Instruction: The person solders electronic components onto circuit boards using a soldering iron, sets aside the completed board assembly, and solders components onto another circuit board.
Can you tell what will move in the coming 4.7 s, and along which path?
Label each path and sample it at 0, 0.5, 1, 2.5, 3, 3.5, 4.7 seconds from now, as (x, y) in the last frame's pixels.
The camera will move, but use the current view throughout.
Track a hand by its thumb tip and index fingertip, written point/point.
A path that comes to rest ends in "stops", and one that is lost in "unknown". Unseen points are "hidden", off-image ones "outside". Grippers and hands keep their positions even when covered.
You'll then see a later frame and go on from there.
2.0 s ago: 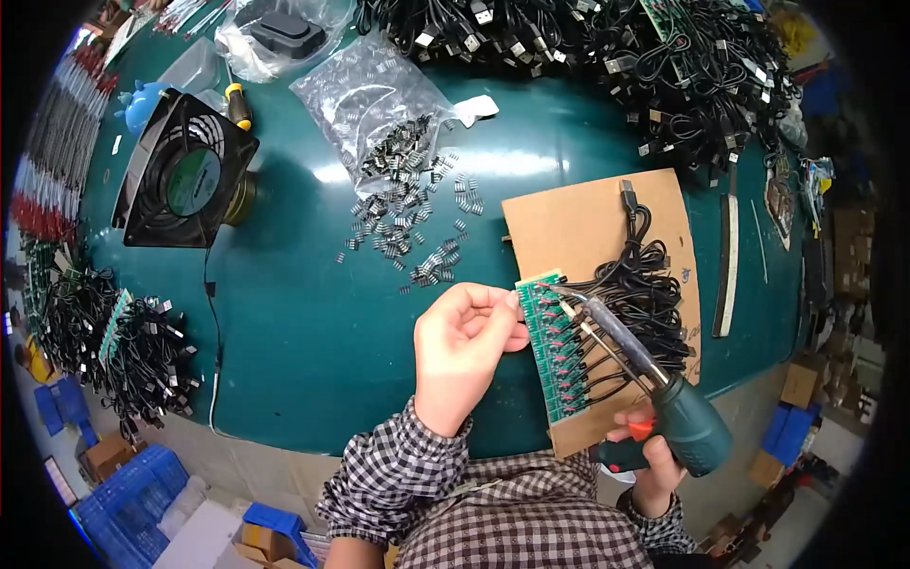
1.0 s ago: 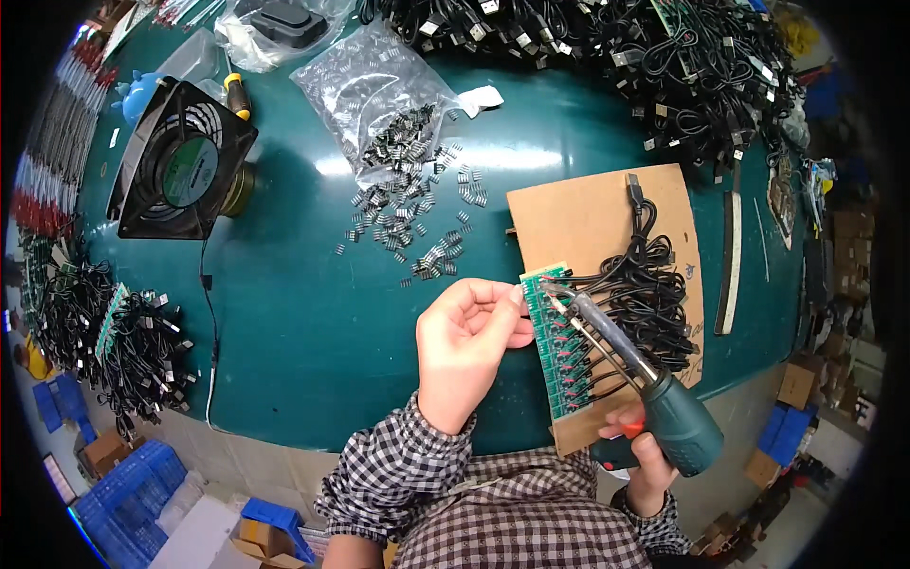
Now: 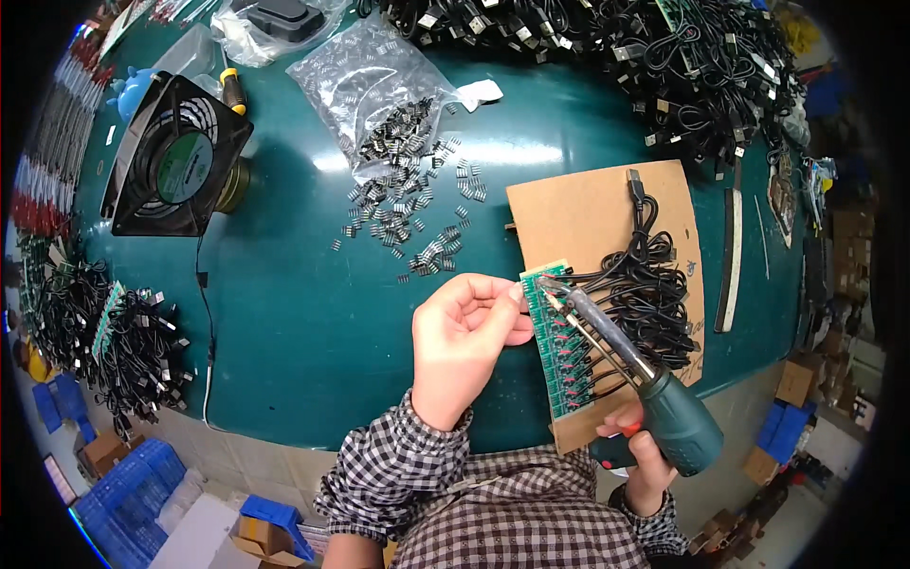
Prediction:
right hand: (636, 435)/(625, 413) (635, 436)/(624, 417) (635, 437)/(627, 417) (629, 433)/(622, 411) (626, 430)/(620, 415) (625, 429)/(630, 386) (633, 425)/(635, 381)

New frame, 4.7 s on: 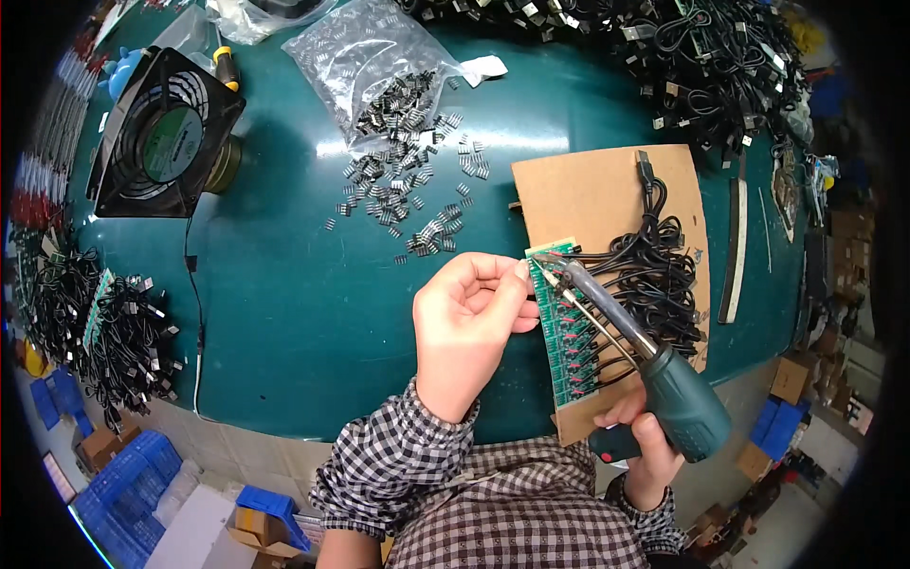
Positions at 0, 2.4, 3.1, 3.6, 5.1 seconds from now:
green soldering gun: (667, 374) (676, 385) (699, 374) (700, 373) (693, 365)
right hand: (639, 417)/(641, 371) (656, 425)/(640, 398) (687, 419)/(663, 374) (687, 415)/(664, 368) (607, 408)/(639, 384)

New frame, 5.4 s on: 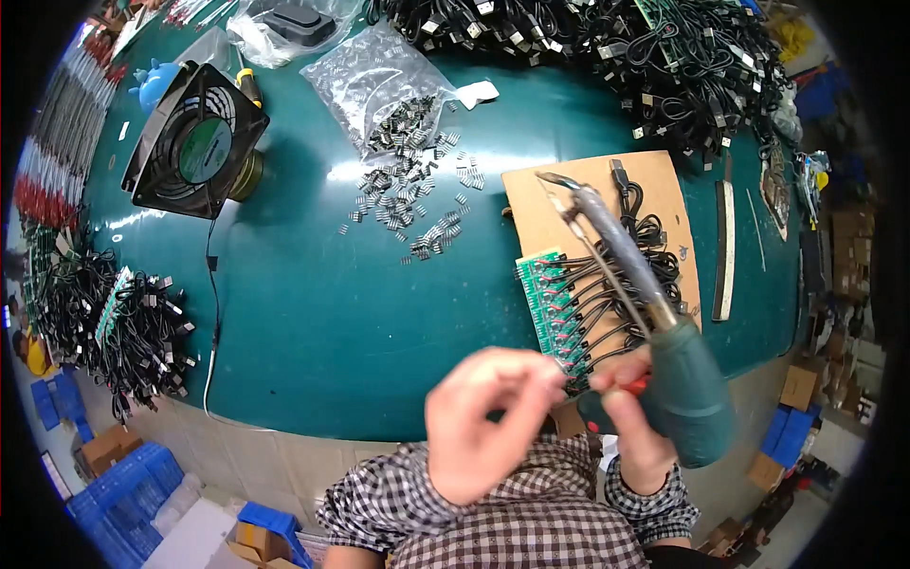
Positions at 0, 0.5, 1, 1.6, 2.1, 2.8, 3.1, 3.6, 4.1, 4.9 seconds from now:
green soldering gun: (678, 347) (691, 383) (674, 401) (654, 393) (650, 389) (651, 396) (658, 394) (655, 392) (652, 395) (667, 399)
small black pin connector: (566, 374) (526, 288) stops
left hand: (544, 371)/(543, 361) (520, 290)/(520, 294) stops
right hand: (608, 395)/(628, 361) (670, 426)/(654, 378) (645, 444)/(631, 413) (628, 434)/(617, 423) (625, 428)/(616, 419) (629, 432)/(614, 429) (636, 428)/(618, 424) (631, 430)/(616, 426) (628, 433)/(616, 430) (645, 437)/(627, 428)

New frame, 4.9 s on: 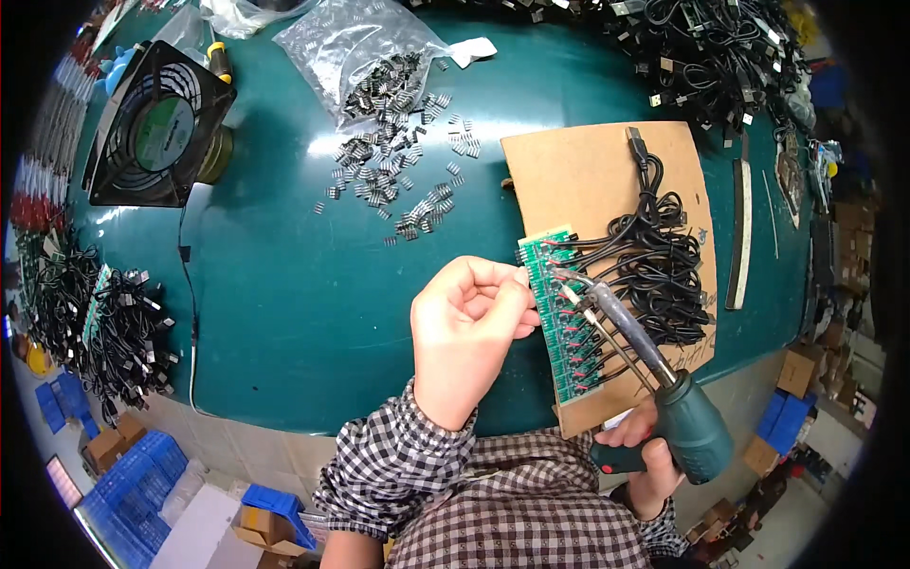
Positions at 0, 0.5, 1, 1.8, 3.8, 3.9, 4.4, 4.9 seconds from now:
green soldering gun: (680, 400) (702, 386) (705, 389) (713, 377) (705, 394) (705, 395) (704, 395) (692, 411)
small black pin connector: hidden hidden (401, 246) (608, 411) (532, 289) stops
left hand: (521, 275)/(520, 281) (409, 243)/(401, 232) (389, 248)/(382, 246) (586, 407)/(591, 408) (524, 288)/(526, 291) stops
right hand: (654, 442)/(634, 427) (681, 436)/(655, 419) (684, 440)/(656, 420) (605, 425)/(636, 395) (668, 438)/(667, 390) (669, 438)/(668, 390) (670, 438)/(664, 390) (665, 456)/(656, 395)

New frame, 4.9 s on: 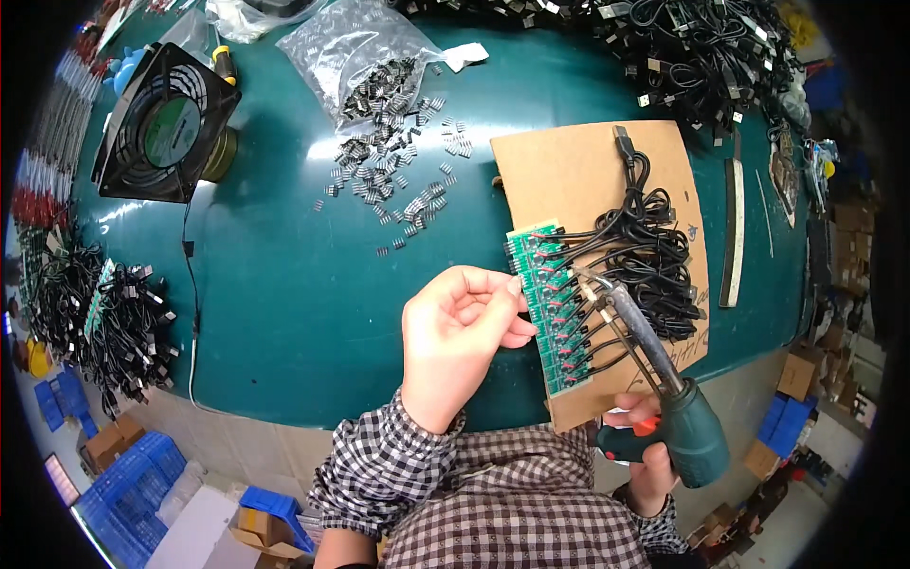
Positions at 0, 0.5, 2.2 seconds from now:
green soldering gun: (684, 405) (678, 408) (657, 399)
right hand: (657, 449)/(648, 391) (650, 451)/(632, 408) (631, 440)/(617, 422)

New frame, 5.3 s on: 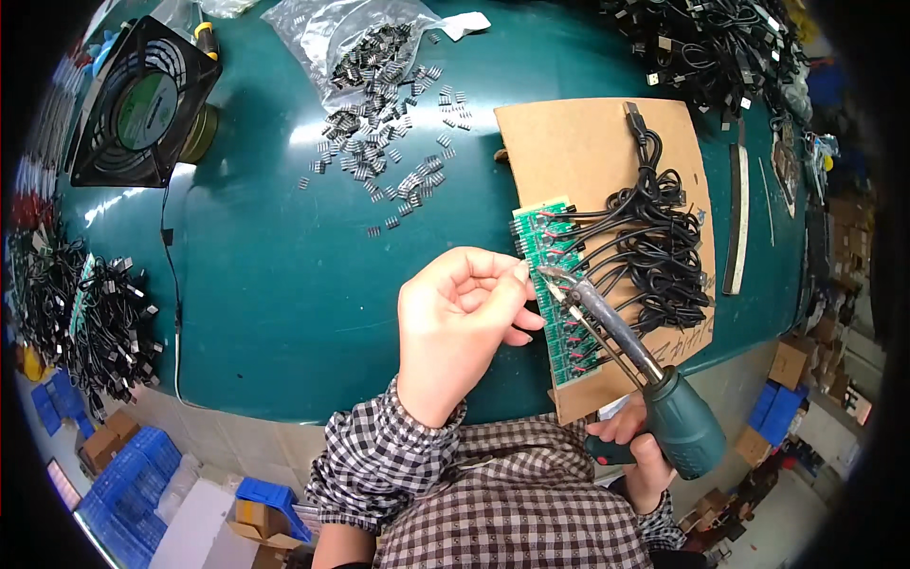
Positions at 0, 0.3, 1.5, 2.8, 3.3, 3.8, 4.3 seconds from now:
green soldering gun: (668, 394) (667, 393) (674, 396) (715, 376) (700, 356) (702, 367) (708, 366)
small black pin connector: hidden hidden hidden hidden (610, 396) (606, 417) (603, 406)
right hand: (642, 436)/(618, 432) (642, 435)/(618, 432) (646, 440)/(623, 431) (679, 432)/(661, 366) (612, 403)/(635, 374) (606, 413)/(632, 388) (613, 413)/(643, 385)

